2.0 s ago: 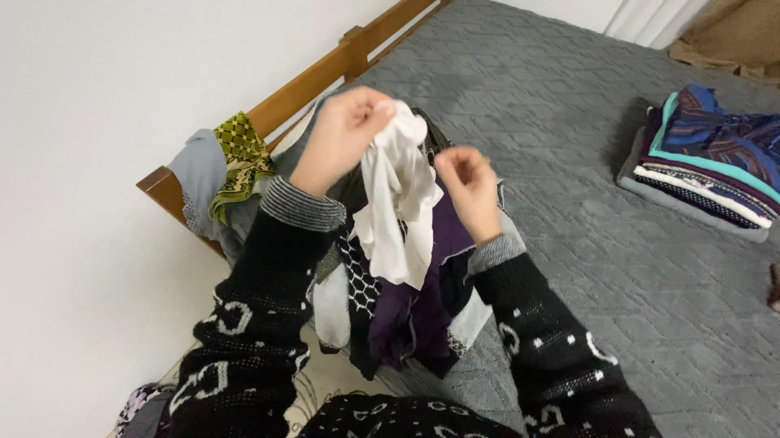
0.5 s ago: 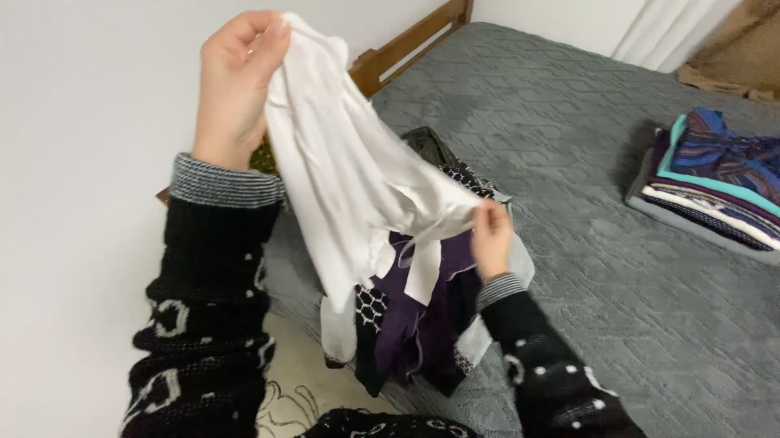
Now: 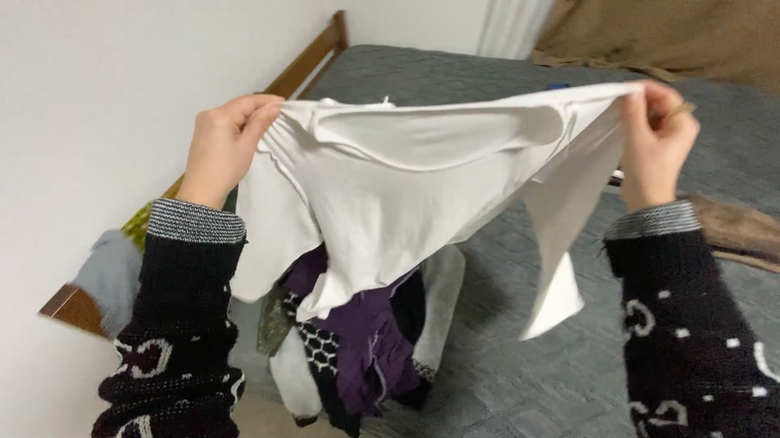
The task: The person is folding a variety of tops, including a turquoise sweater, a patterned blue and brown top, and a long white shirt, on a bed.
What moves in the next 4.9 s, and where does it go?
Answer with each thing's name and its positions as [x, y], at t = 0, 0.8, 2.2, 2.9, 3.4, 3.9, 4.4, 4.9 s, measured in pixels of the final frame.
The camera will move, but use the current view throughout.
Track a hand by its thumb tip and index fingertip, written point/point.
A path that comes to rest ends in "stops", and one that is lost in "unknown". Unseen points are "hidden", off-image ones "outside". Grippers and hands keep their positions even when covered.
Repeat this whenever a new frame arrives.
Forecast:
white long-sleeved shirt: [408, 195] [717, 188] [695, 97] [615, 265] [578, 298] [561, 302] [556, 311] [571, 310]
left hand: [276, 108]/[283, 103] outside/[576, 9] outside [529, 290]/[530, 292] [490, 383]/[486, 380] [476, 381]/[478, 384] [433, 287]/[424, 289] [429, 267]/[420, 269]
right hand: [632, 91]/[629, 89] outside outside outside outside/[705, 434] [727, 397]/[721, 392] [714, 344]/[729, 355] outside

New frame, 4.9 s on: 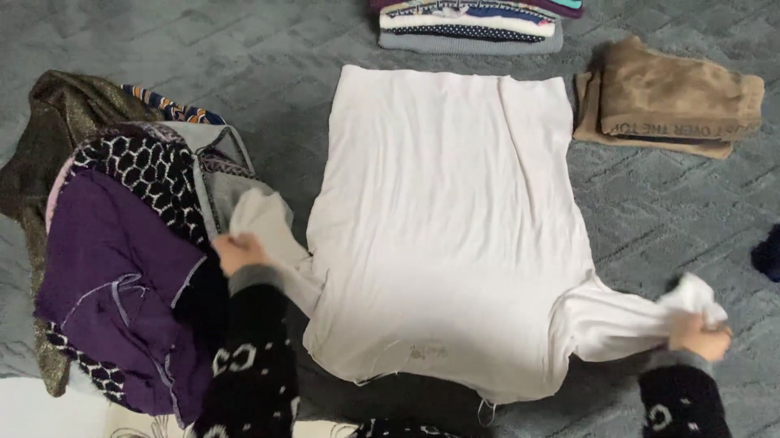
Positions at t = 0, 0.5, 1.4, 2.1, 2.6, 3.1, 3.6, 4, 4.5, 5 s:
white long-sleeved shirt: [448, 237] [440, 238] [446, 222] [444, 233] [432, 236] [441, 235] [449, 236] [463, 244] [467, 231] [467, 227]
left hand: [242, 235]/[234, 237] [291, 173]/[279, 161] [349, 87]/[328, 97] [307, 256]/[291, 275] [296, 264]/[287, 279] [326, 272]/[324, 269] [372, 281]/[371, 278] [394, 282]/[396, 274] [404, 225]/[395, 199] [406, 228]/[394, 200]
right hand: [700, 315]/[720, 326] [594, 184]/[595, 180] [582, 117]/[584, 109] [354, 116]/[350, 112] [330, 115]/[342, 99] [382, 95]/[385, 101] [396, 75]/[399, 77] [424, 78]/[424, 85] [360, 114]/[376, 89] [361, 110]/[379, 83]

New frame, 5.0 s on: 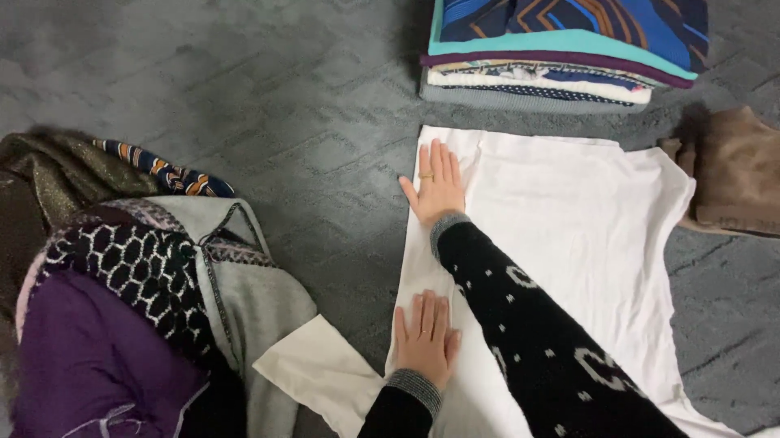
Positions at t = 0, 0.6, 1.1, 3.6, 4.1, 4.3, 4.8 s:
white long-sleeved shirt: [530, 328] [521, 329] [521, 329] [464, 323] [494, 323] [505, 331] [516, 316]
left hand: [460, 336]/[445, 299] [463, 412]/[450, 374] outside/[491, 423] [542, 145]/[525, 125] [597, 183]/[598, 158] [614, 172]/[601, 144] [609, 304]/[621, 269]
right hand: [402, 180]/[424, 146] [440, 357]/[431, 328] outside unknown

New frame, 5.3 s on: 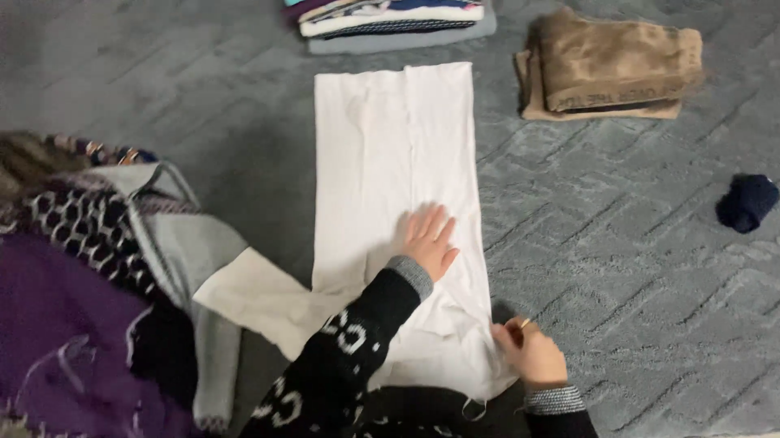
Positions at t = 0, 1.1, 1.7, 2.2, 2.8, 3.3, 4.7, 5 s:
white long-sleeved shirt: [400, 237] [388, 244] [385, 223] [397, 219] [387, 227] [395, 240] [393, 269] [394, 263]
left hand: [456, 251]/[451, 221] [353, 300]/[351, 289] [351, 288]/[352, 279] [373, 284]/[371, 273] [303, 322]/[305, 333] [399, 344]/[408, 320] [230, 325]/[235, 325] [272, 322]/[270, 321]
right hand: [494, 329]/[506, 335] [369, 117]/[374, 121] [351, 73]/[366, 82] [375, 78]/[381, 83] [418, 233]/[416, 232] [496, 350]/[496, 354] [485, 378]/[486, 373] [497, 374]/[501, 370]

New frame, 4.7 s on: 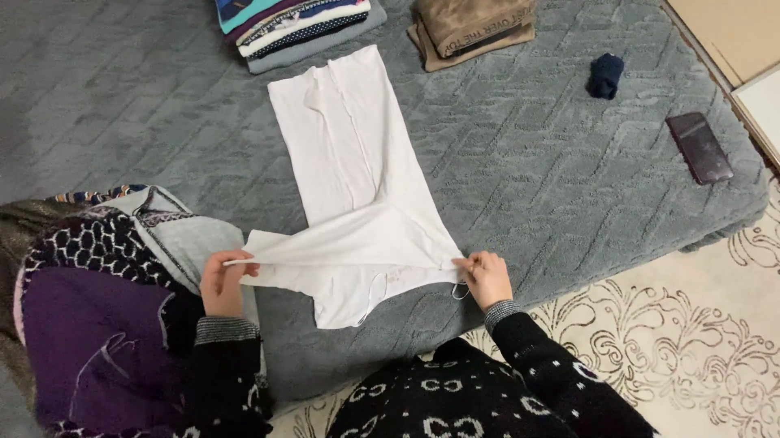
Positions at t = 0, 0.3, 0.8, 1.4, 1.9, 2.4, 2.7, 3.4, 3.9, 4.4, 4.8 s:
white long-sleeved shirt: [360, 195] [360, 195] [365, 193] [368, 185] [371, 180] [369, 173] [366, 175] [366, 189] [367, 185] stops
left hand: [241, 259]/[246, 258] [276, 260]/[274, 258] [286, 268]/[284, 263] [301, 128]/[300, 126] [377, 89]/[375, 92] [388, 97]/[376, 101] [371, 103]/[363, 110] [410, 140]/[405, 114] [432, 177]/[429, 148] [431, 242]/[438, 238] [258, 274]/[267, 293]
right hand: [465, 270]/[465, 266] [474, 265]/[476, 260] [465, 271]/[466, 262] [476, 269]/[474, 259] [474, 269]/[460, 260] [473, 277]/[463, 271] [475, 279]/[465, 270] [478, 281]/[459, 259] [477, 269]/[460, 253] [475, 262]/[468, 253] [465, 261]/[466, 253]

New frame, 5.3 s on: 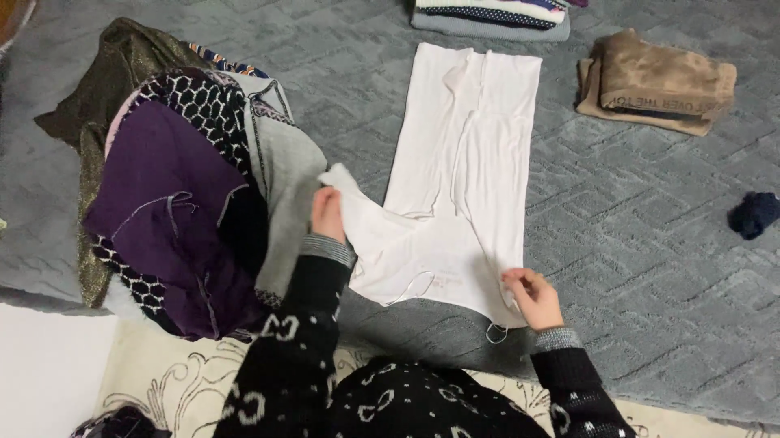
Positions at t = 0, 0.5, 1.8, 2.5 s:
left hand: [337, 196]/[334, 191] [500, 306]/[502, 300] [357, 294]/[352, 290] [419, 225]/[432, 226]
right hand: [509, 281]/[507, 278] [500, 252]/[491, 257] [554, 254]/[568, 259] [536, 163]/[529, 176]

